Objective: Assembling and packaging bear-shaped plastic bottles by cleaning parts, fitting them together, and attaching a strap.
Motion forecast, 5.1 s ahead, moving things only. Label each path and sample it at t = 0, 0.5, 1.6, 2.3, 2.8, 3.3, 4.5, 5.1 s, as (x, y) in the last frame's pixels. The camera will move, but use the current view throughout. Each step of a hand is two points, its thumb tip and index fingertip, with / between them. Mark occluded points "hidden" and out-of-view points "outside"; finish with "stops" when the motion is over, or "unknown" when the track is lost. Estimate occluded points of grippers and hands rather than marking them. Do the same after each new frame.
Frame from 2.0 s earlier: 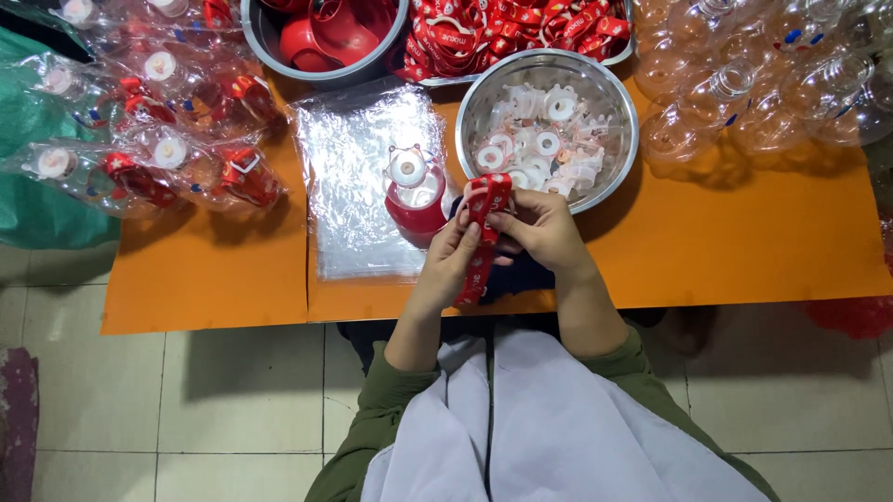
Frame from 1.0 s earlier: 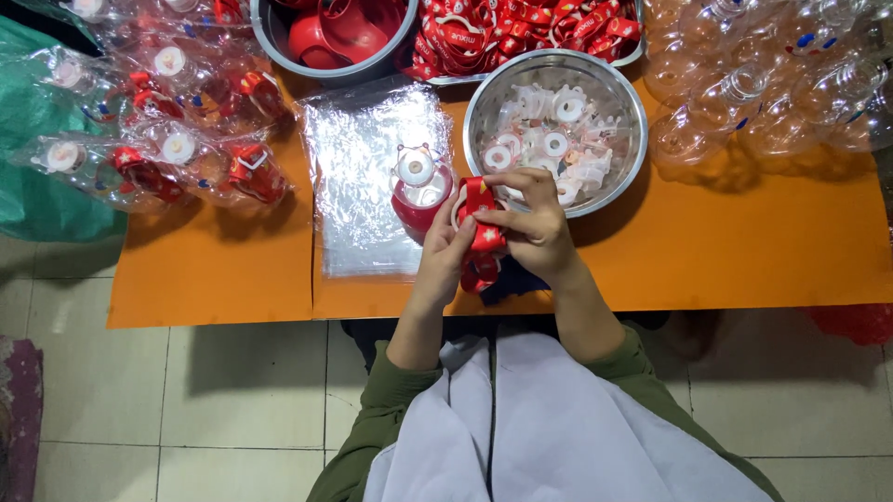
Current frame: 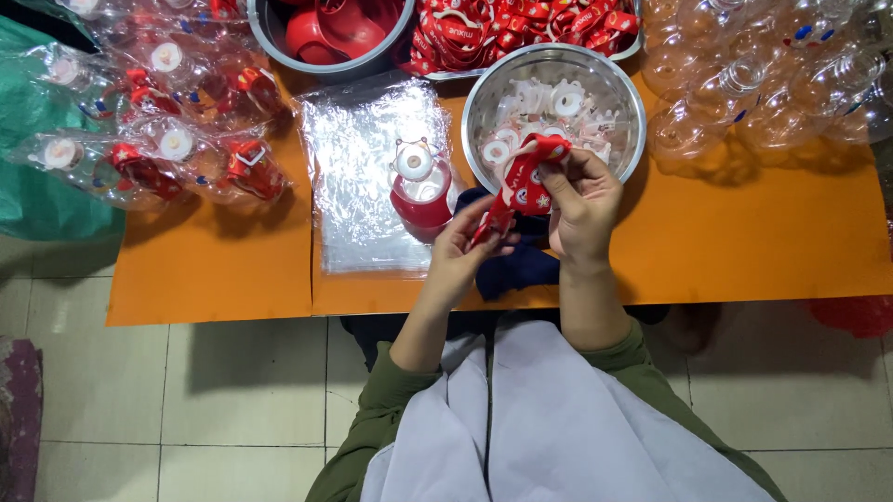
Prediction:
red printed strap: (522, 181) (537, 173) (489, 216) (453, 239) (470, 238) (468, 248) stops
clear plastic bag: hidden hidden hidden hidden hidden (372, 178) (338, 161) (419, 180)
dark blue cloth: (513, 259) (513, 259) (513, 259) (521, 244) (534, 255) (512, 272) stops
left hand: (499, 236)/(493, 198) (486, 228)/(484, 224) (467, 238)/(480, 208) (448, 246)/(442, 229) (471, 242)/(450, 230) (380, 199)/(360, 179) (322, 234)/(313, 204) (383, 247)/(390, 234)
right hand: (543, 160)/(552, 154) (566, 150)/(577, 146) (500, 216)/(493, 227) (481, 278)/(470, 260) (507, 245)/(498, 234) (402, 215)/(438, 128) (428, 202)/(451, 143) (518, 208)/(523, 163)

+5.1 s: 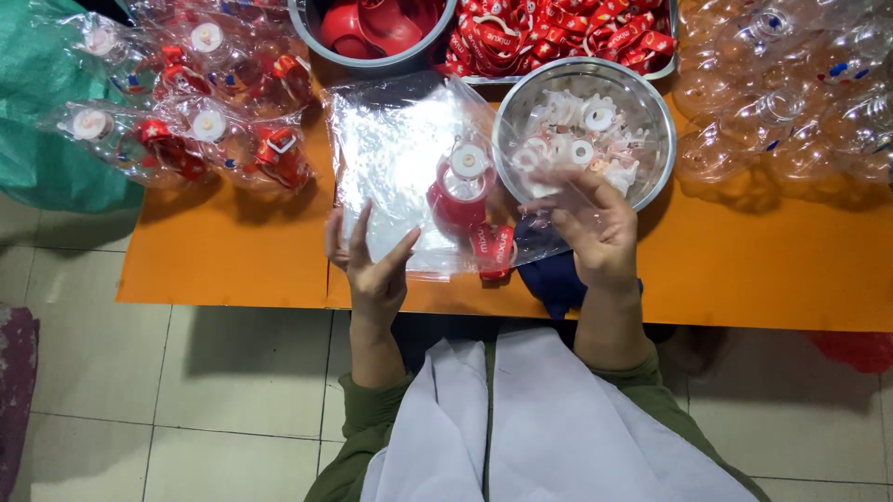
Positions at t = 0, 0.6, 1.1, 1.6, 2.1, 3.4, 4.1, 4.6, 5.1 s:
clear plastic bag: (453, 181) (463, 231) (455, 247) (460, 257) (462, 264) (445, 242) (464, 206) (461, 196) (440, 203)
left hand: (409, 244)/(418, 232) (397, 229)/(389, 216) (392, 231)/(392, 219) (387, 232)/(386, 221) (385, 235)/(385, 226) (356, 228)/(357, 223) (493, 278)/(483, 255) (488, 275)/(460, 256) (396, 268)/(414, 248)
right hand: (551, 217)/(558, 173) (625, 197)/(548, 184) (532, 248)/(512, 225) (528, 242)/(514, 233) (532, 240)/(516, 252) (567, 215)/(570, 217) (479, 225)/(477, 219) (486, 238)/(473, 223) (456, 247)/(428, 239)

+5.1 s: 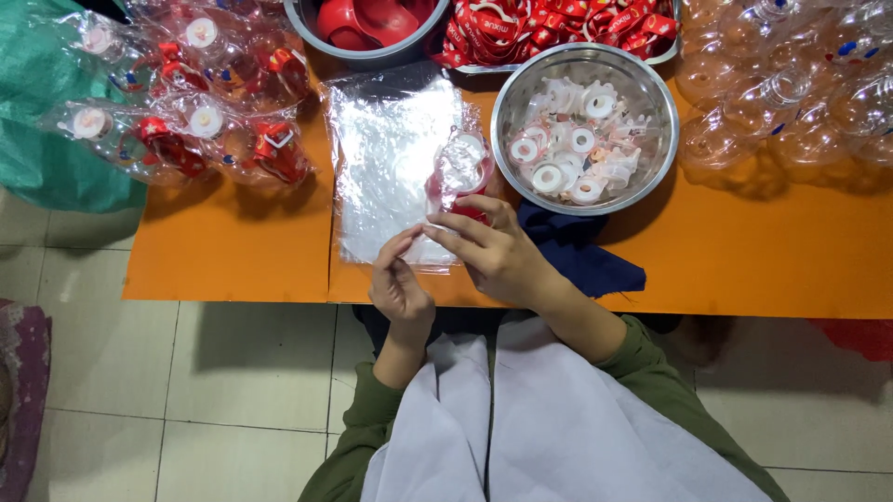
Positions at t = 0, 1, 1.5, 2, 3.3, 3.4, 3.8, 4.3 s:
clear bear-shaped bottle with red cape: (459, 177) (459, 187) (453, 191) (481, 180) (497, 225) (496, 225) (496, 233) (492, 216)
clear plastic bag: (440, 195) (390, 221) (388, 221) (388, 218) (411, 184) (410, 185) (420, 189) (460, 203)
left hand: (395, 262)/(414, 241) (375, 240)/(330, 241) (381, 237)/(336, 238) (399, 229)/(339, 234) (411, 240)/(411, 199) (411, 240)/(412, 201) (411, 244)/(420, 210) (466, 252)/(467, 213)
right hand: (456, 240)/(427, 232) (449, 179)/(457, 146) (426, 211)/(471, 114) (475, 215)/(513, 137) (533, 259)/(560, 199) (525, 252)/(552, 196) (515, 254)/(544, 211) (472, 264)/(527, 195)

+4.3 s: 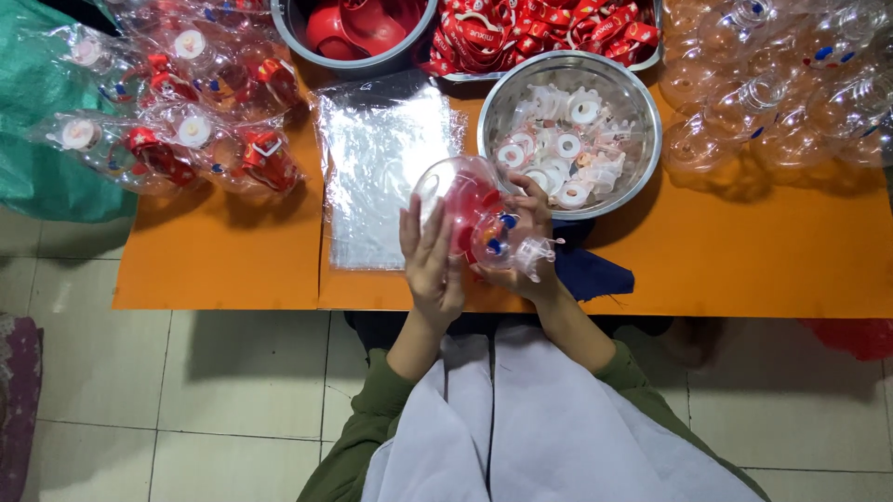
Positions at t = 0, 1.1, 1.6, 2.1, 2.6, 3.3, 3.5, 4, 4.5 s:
clear bear-shaped bottle with red cape: (479, 219) (473, 226) (446, 215) (442, 207) (443, 203) (432, 198) (437, 194) (429, 197) (430, 202)
clear plastic bag: (446, 206) (453, 212) (425, 208) (443, 210) (447, 208) (442, 202) (439, 186) (430, 173) (431, 169)
left hand: (453, 255)/(454, 216) (394, 255)/(426, 194) (391, 225)/(403, 192) (438, 231)/(430, 194) (411, 212)/(416, 191) (422, 215)/(448, 203) (415, 204)/(475, 193) (404, 222)/(479, 215) (465, 221)/(393, 185)
right hand: (461, 267)/(514, 198) (466, 267)/(500, 189) (473, 257)/(493, 219) (467, 249)/(486, 213) (472, 240)/(495, 203) (454, 213)/(459, 182) (449, 199)/(445, 161) (440, 223)/(443, 218) (433, 210)/(441, 203)

